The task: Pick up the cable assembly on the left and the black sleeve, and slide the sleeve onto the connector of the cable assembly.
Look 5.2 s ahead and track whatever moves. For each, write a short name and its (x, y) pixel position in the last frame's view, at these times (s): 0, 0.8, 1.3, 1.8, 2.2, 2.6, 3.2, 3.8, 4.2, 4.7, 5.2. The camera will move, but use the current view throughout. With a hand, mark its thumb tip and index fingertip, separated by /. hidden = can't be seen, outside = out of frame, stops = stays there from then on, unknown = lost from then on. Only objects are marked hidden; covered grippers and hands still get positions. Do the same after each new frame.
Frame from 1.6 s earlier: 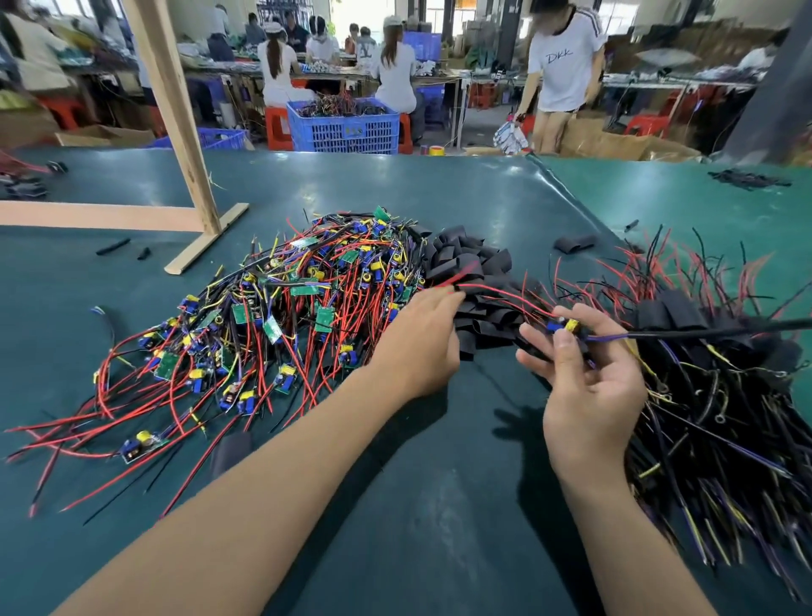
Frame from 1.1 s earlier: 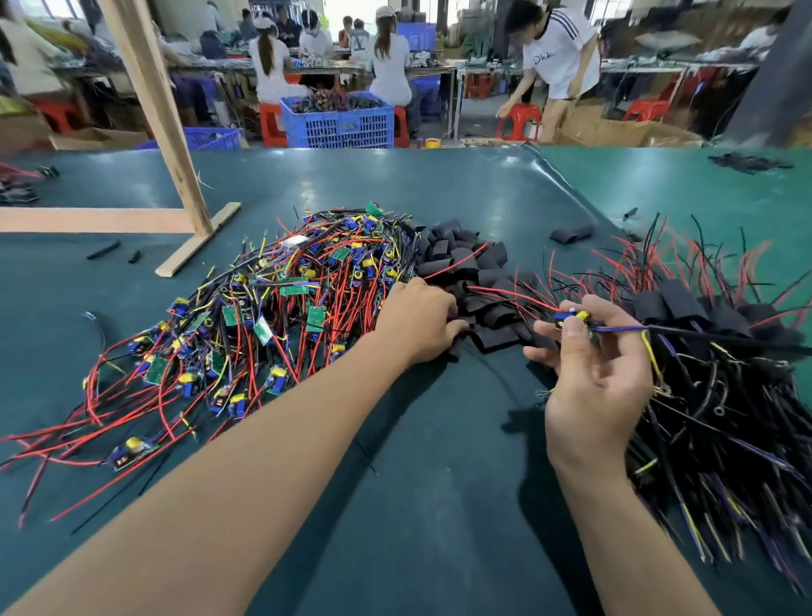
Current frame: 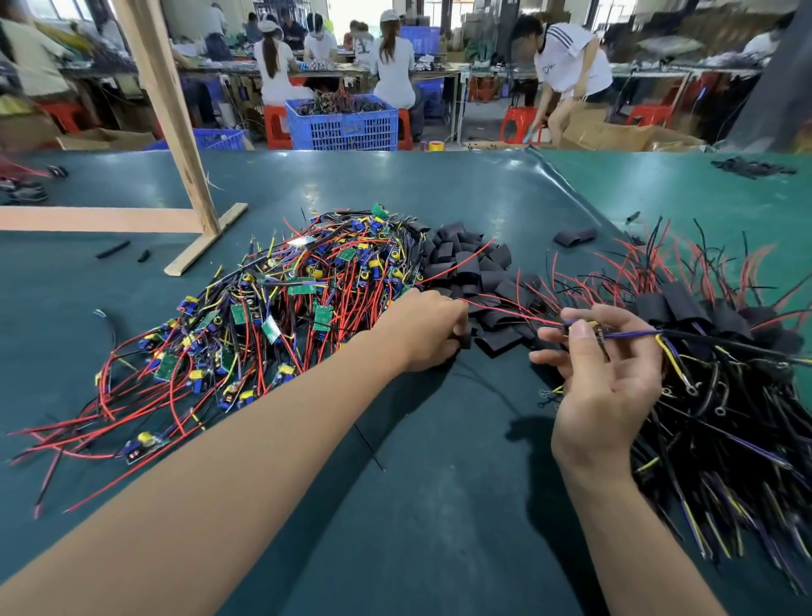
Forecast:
cable assembly with small circuit board: (587, 329) (590, 334) (568, 338) (578, 338) (567, 343) (561, 333) (556, 339) (479, 362) (454, 362) (444, 363) (438, 365)
black heat-shrink sleeve: (462, 338) (454, 385) (442, 386) (430, 335) (386, 373) (386, 359) (389, 366) (412, 384) (419, 384) (414, 376) (417, 374)
left hand: (456, 337)/(458, 327) (431, 394)/(471, 377) (427, 387)/(456, 369) (445, 360)/(447, 326) (406, 384)/(399, 351) (401, 373)/(391, 336) (407, 381)/(398, 338) (430, 394)/(421, 355) (438, 395)/(425, 367) (432, 386)/(420, 359) (434, 385)/(423, 361)
right hand: (583, 323)/(600, 312) (567, 335)/(598, 315) (551, 341)/(575, 313) (560, 341)/(583, 317) (536, 337)/(562, 325) (534, 332)/(563, 306) (529, 339)/(546, 321) (461, 363)/(461, 340) (465, 366)/(460, 345) (460, 376)/(452, 348) (456, 370)/(443, 346)

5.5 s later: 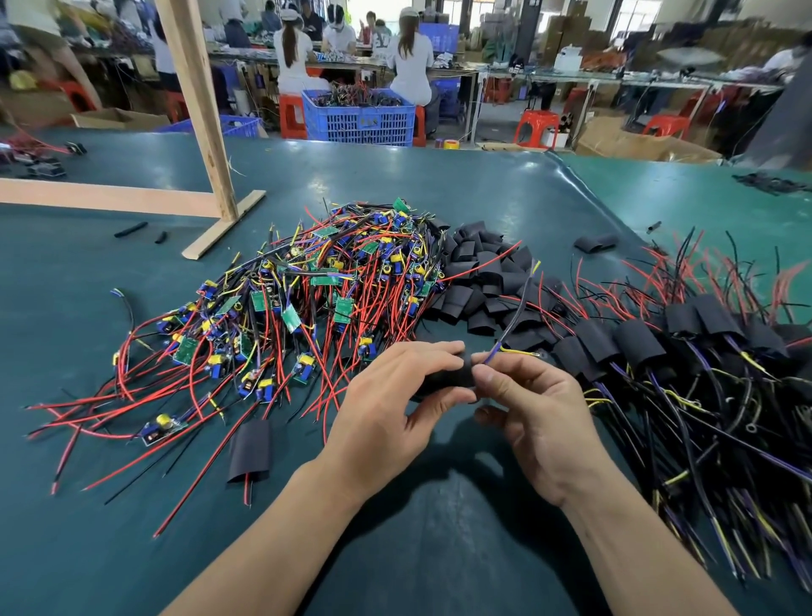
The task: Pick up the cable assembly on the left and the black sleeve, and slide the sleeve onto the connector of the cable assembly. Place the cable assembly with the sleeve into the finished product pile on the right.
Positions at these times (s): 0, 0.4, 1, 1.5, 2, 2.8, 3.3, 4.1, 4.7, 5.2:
cable assembly with small circuit board: (462, 370) (453, 373) (509, 355) (463, 369) (674, 312) (694, 331) stops
black heat-shrink sleeve: (448, 375) (442, 376) (505, 355) (460, 369) (674, 312) (694, 331) stops
cable assembly with small circuit board: (365, 347) (365, 347) (365, 347) (365, 347) (365, 347) (365, 347) (370, 351) (376, 342) (481, 379) (569, 342)
left hand: (465, 385)/(453, 359) (458, 386)/(447, 353) (457, 376)/(440, 378) (449, 364)/(455, 374) (450, 369)/(454, 368) (373, 354)/(361, 333) (383, 343)/(362, 343) (371, 340)/(366, 336) (472, 392)/(473, 359) (424, 403)/(443, 367)
right hand: (477, 382)/(471, 372) (475, 374)/(462, 367) (486, 354)/(488, 370) (463, 371)/(451, 395) (646, 313)/(610, 339) (599, 323)/(551, 357) (564, 324)/(524, 371) (546, 329)/(512, 378) (490, 354)/(451, 360) (576, 328)/(554, 315)

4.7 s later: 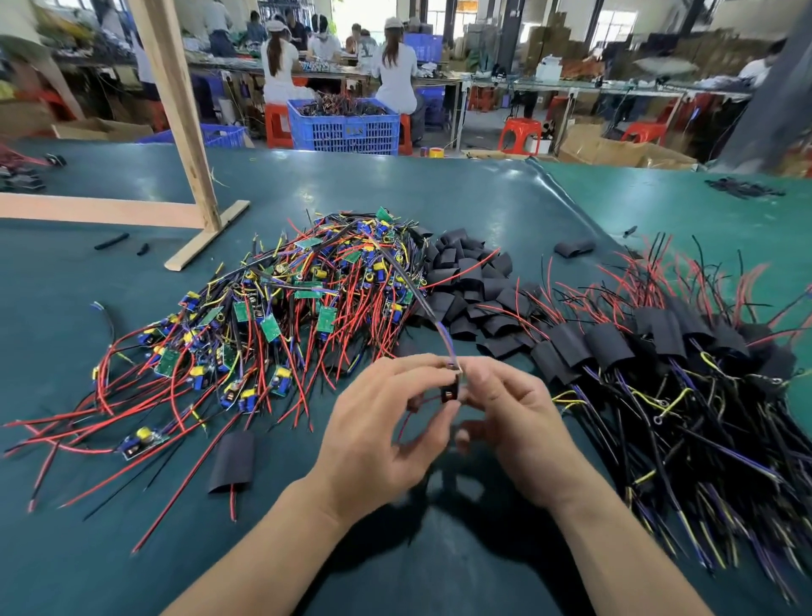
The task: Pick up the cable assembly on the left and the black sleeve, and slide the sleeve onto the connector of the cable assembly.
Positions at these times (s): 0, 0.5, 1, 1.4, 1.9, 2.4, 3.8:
cable assembly with small circuit board: (450, 385) (536, 347) (565, 346) (558, 353) (556, 359) (550, 358) (577, 353)
black heat-shrink sleeve: (405, 398) (407, 400) (402, 381) (396, 359) (403, 362) (383, 351) (393, 358)
left hand: (448, 397)/(448, 365) (405, 409)/(424, 374) (422, 394)/(416, 351) (412, 372)/(390, 332) (419, 376)/(398, 337) (401, 360)/(378, 329) (410, 369)/(387, 336)
right hand: (464, 360)/(428, 367) (548, 333)/(527, 320) (539, 340)/(550, 322) (531, 345)/(541, 337) (523, 346)/(540, 345) (512, 348)/(530, 342) (543, 336)/(562, 332)

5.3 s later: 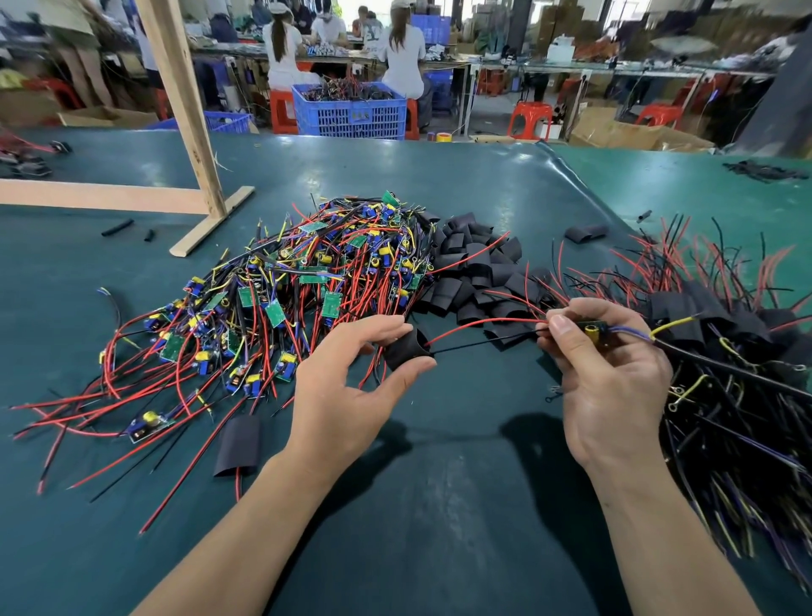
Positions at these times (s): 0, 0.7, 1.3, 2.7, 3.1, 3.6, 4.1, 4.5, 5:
cable assembly with small circuit board: (590, 333) (586, 342) (499, 367) (453, 364) (453, 361) (451, 371) (469, 358) (468, 357) (464, 363)
black heat-shrink sleeve: (406, 349) (423, 364) (420, 366) (424, 370) (425, 372) (424, 380) (443, 364) (442, 364) (435, 371)
left hand: (424, 361)/(396, 317) (438, 377)/(417, 326) (437, 376)/(425, 338) (444, 376)/(438, 344) (441, 384)/(440, 343) (442, 386)/(452, 351) (430, 384)/(420, 348) (426, 381)/(425, 350) (437, 393)/(426, 355)
right hand: (553, 319)/(574, 310) (555, 323)/(576, 319) (483, 352)/(473, 342) (456, 377)/(461, 349) (455, 373)/(460, 348) (456, 373)/(443, 360) (464, 359)/(470, 345) (480, 348)/(474, 335) (476, 352)/(467, 348)

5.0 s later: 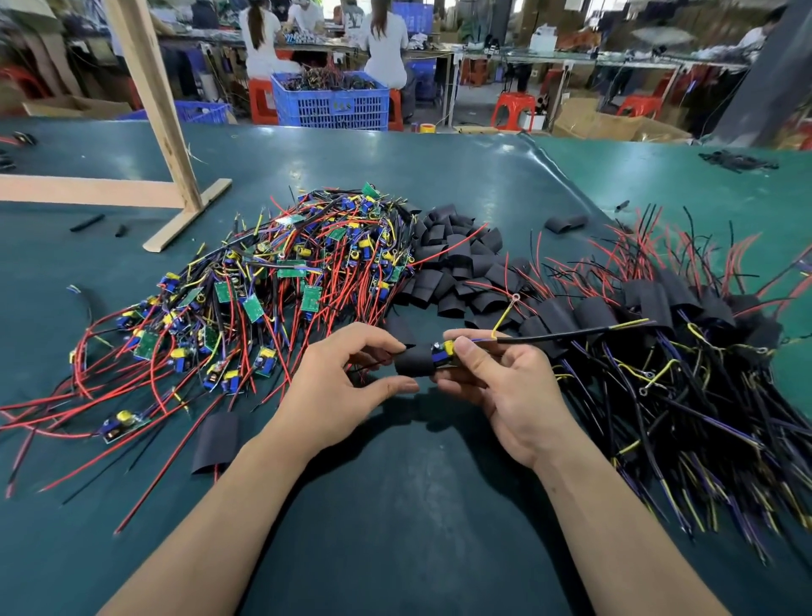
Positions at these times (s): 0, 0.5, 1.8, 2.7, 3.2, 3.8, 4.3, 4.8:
cable assembly with small circuit board: (443, 353) (445, 346) (436, 349) (429, 358) (429, 359) (417, 365) (445, 358) (448, 366)
left hand: (416, 384)/(405, 347) (417, 376)/(410, 330) (420, 369)/(416, 330) (408, 371)/(418, 336) (415, 368)/(412, 323) (396, 370)/(403, 314) (429, 376)/(428, 328) (425, 372)/(430, 331)
right hand: (455, 343)/(446, 339) (459, 343)/(453, 336) (451, 342)/(449, 337) (432, 357)/(445, 350) (436, 360)/(446, 356) (423, 373)/(430, 364) (455, 361)/(452, 354) (451, 366)/(454, 367)

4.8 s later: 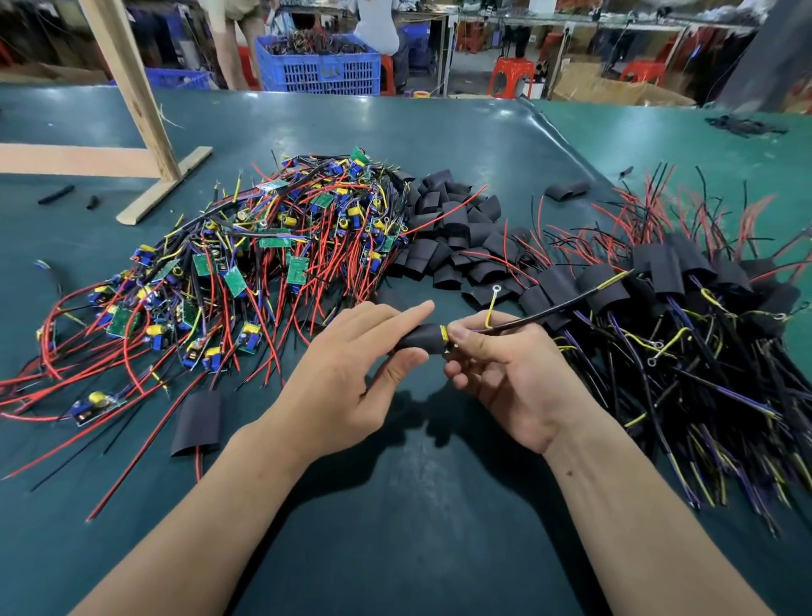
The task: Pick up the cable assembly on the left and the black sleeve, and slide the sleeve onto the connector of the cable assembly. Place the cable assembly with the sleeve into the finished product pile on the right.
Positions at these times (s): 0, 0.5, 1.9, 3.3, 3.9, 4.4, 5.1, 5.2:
cable assembly with small circuit board: (443, 338) (438, 328) (411, 316) (402, 311) (433, 321) (608, 250) (662, 280) (662, 280)
black heat-shrink sleeve: (422, 339) (418, 330) (405, 315) (398, 309) (430, 321) (608, 250) (662, 280) (662, 280)
left hand: (419, 344)/(423, 301) (420, 345)/(408, 292) (386, 299)/(403, 285) (402, 308)/(411, 318) (419, 333)/(425, 311) (414, 332)/(421, 309) (384, 321)/(393, 313) (342, 303)/(344, 294)
right hand: (446, 338)/(449, 338) (450, 323)/(445, 321) (422, 322)/(427, 311) (423, 339)/(420, 314) (438, 314)/(433, 337) (582, 258)/(583, 264) (549, 280)/(529, 282) (538, 280)/(520, 285)

